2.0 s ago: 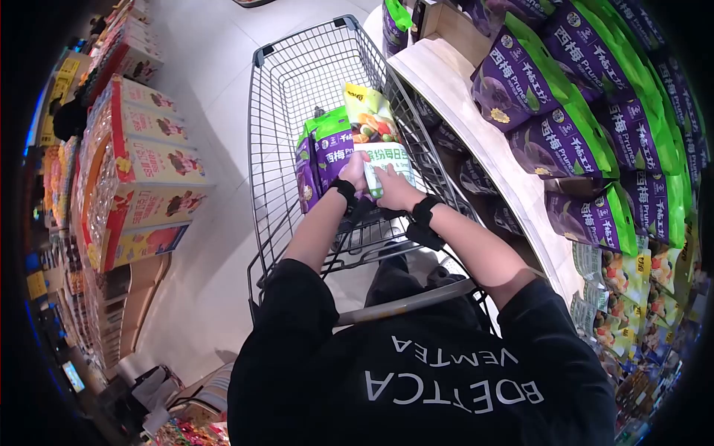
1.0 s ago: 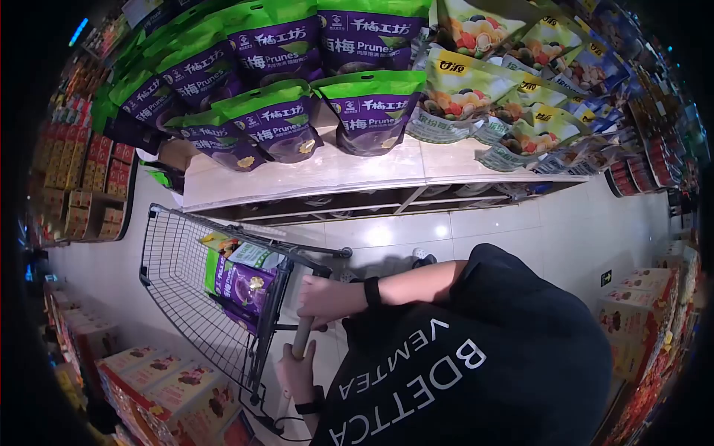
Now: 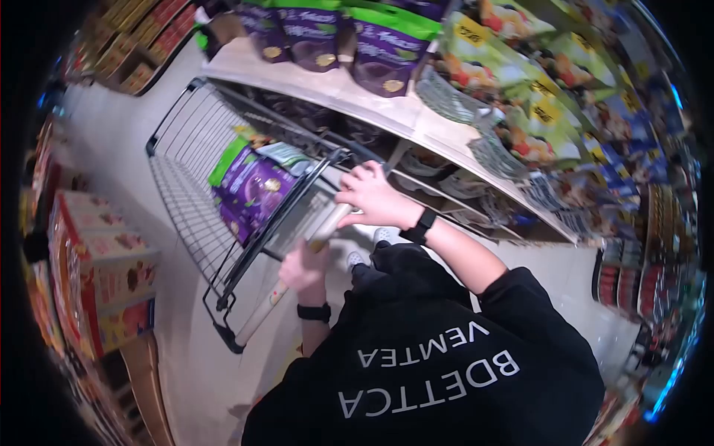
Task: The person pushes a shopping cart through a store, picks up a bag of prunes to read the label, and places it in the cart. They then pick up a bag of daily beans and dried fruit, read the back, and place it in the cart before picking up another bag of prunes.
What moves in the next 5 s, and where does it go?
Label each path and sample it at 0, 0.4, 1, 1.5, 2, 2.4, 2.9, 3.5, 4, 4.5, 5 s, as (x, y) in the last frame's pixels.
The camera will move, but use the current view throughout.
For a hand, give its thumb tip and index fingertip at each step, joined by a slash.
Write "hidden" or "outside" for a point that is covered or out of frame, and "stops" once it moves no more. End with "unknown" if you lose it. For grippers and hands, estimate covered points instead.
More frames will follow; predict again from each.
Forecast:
wire shopping cart: (245, 195) (254, 182) stops
green bag of beans and dried fruit: (530, 136) (530, 136) (527, 140) (541, 123) (532, 136) (516, 140) (490, 143) (493, 134) (495, 136) stops
left hand: (328, 246)/(305, 251) (336, 243)/(317, 247) (498, 135)/(494, 129) (500, 128)/(493, 120) (502, 204)/(488, 180) (485, 218)/(471, 190) (460, 227)/(446, 189) (463, 214)/(449, 177) (464, 217)/(449, 177) (467, 219)/(455, 178) (466, 222)/(449, 180)
right hand: (342, 226)/(343, 202) (420, 206)/(423, 185) (518, 180)/(527, 174) (557, 167)/(553, 167) (554, 178)/(549, 170) (533, 197)/(527, 178) (510, 206)/(505, 183) (508, 197)/(504, 174) (511, 199)/(507, 176) (512, 204)/(511, 180) (508, 208)/(507, 184)

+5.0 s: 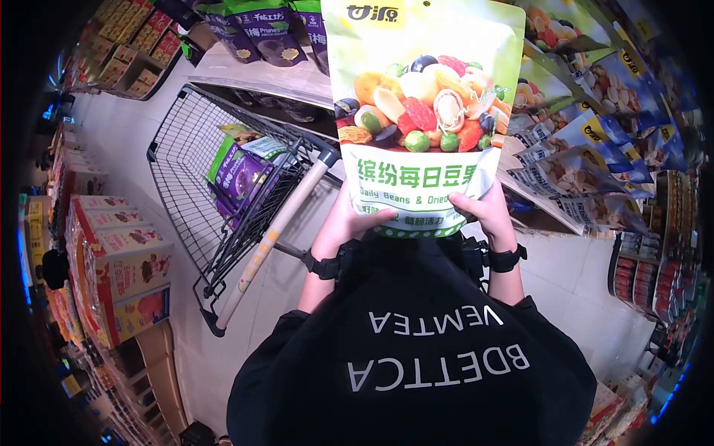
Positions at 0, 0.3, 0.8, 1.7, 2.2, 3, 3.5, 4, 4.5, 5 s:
green bag of beans and dried fruit: (422, 116) (415, 116) (402, 116) (457, 113) (471, 107) (477, 106) (481, 108) (480, 110) (484, 117) (482, 131)
right hand: (452, 196)/(455, 167) (447, 197)/(450, 167) (438, 196)/(441, 165) (486, 188)/(488, 160) (501, 184)/(502, 156) (509, 182)/(510, 158) (511, 191)/(508, 162) (511, 194)/(509, 167) (511, 199)/(513, 170) (516, 206)/(516, 174)

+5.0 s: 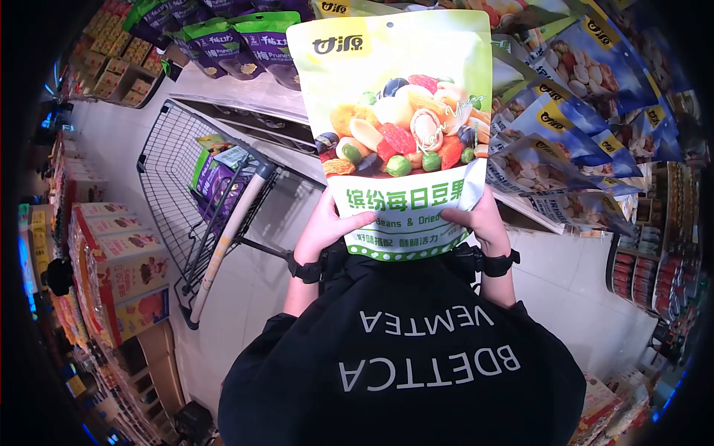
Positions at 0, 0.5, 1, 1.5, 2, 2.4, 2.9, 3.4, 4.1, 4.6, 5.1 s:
green bag of beans and dried fruit: (399, 137) (402, 136) (402, 135) (386, 129) (371, 119) (388, 106) (296, 147) (345, 147) (352, 147) (357, 146) (350, 155)
right hand: (441, 215)/(446, 179) (445, 214)/(448, 175) (444, 206)/(446, 173) (433, 196)/(431, 166) (424, 184)/(419, 155) (412, 183)/(419, 158) (382, 233)/(369, 185) (411, 207)/(416, 154) unknown

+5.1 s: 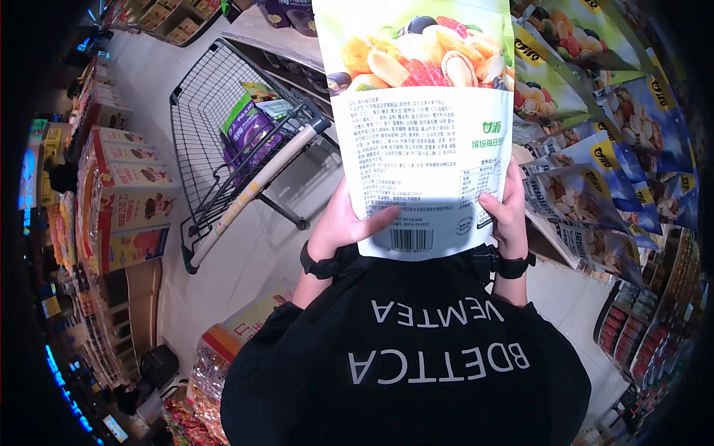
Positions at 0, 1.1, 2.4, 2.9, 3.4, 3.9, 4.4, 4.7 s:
green bag of beans and dried fruit: (422, 120) (424, 128) (455, 103) (421, 73) (369, 64) (368, 58) (406, 66) (416, 61)
left hand: (395, 215)/(389, 161) (348, 176)/(381, 158) (381, 133)/(395, 133) (340, 100)/(360, 94) (294, 95)/(317, 86) (302, 94)/(312, 93) (328, 103)/(345, 112) (340, 98)/(356, 94)

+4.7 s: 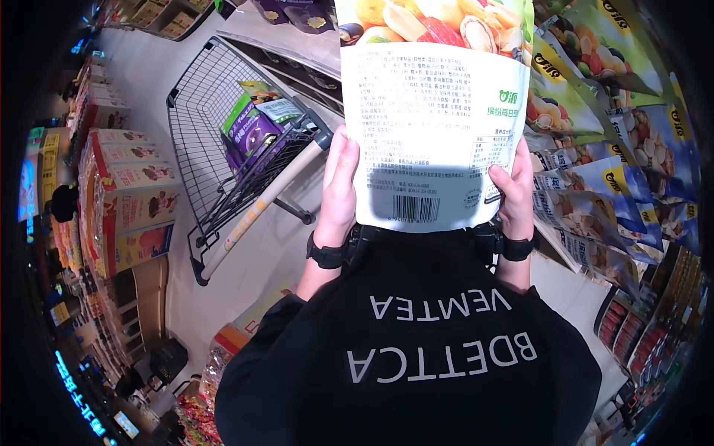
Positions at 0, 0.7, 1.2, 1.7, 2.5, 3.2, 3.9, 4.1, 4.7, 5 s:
green bag of beans and dried fruit: (435, 89) (446, 91) (444, 94) (443, 97) (444, 98) (445, 97) (446, 95) (446, 95) (377, 77) (288, 19)
left hand: (352, 138)/(369, 128) (360, 132)/(369, 120) (363, 147)/(371, 135) (363, 152)/(375, 145) (358, 150)/(378, 142) (360, 148)/(378, 138) unknown
right hand: (490, 166)/(499, 125) (488, 170)/(502, 131) (489, 180)/(504, 138) (493, 188)/(506, 146) (496, 187)/(509, 144) (497, 183)/(508, 141) (498, 181)/(513, 142) (500, 181)/(512, 140) (422, 131)/(427, 88) (211, 114)/(207, 72)

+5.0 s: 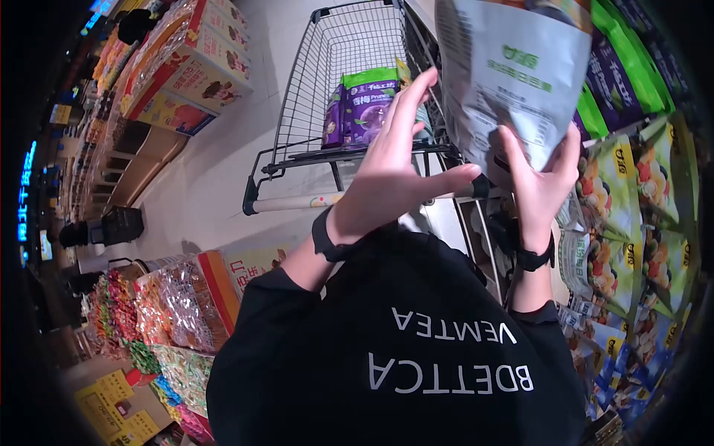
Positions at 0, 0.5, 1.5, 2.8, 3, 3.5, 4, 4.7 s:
wire shopping cart: (357, 106) (357, 106) (357, 106) (372, 155) (367, 138) (349, 80) (366, 53) (450, 60)
green bag of beans and dried fruit: (515, 69) (351, 49) (346, 117) stops
purple and green bag of prunes: (585, 120) (585, 120) (585, 120) (585, 120) (585, 120) (585, 120) (585, 120) (564, 120)
left hand: (472, 172)/(426, 77) (296, 48)/(308, 49) (230, 60)/(259, 41) (348, 288)/(339, 284) (343, 264)/(333, 261) (332, 184)/(320, 183) (331, 167)/(322, 161) (492, 173)/(499, 169)
right hand: (506, 134)/(542, 110) (337, 47)/(361, 31) (336, 91)/(346, 96) (410, 290)/(416, 285) (405, 265)/(412, 257) (391, 173)/(398, 169) (398, 137)/(409, 120) (543, 132)/(559, 138)

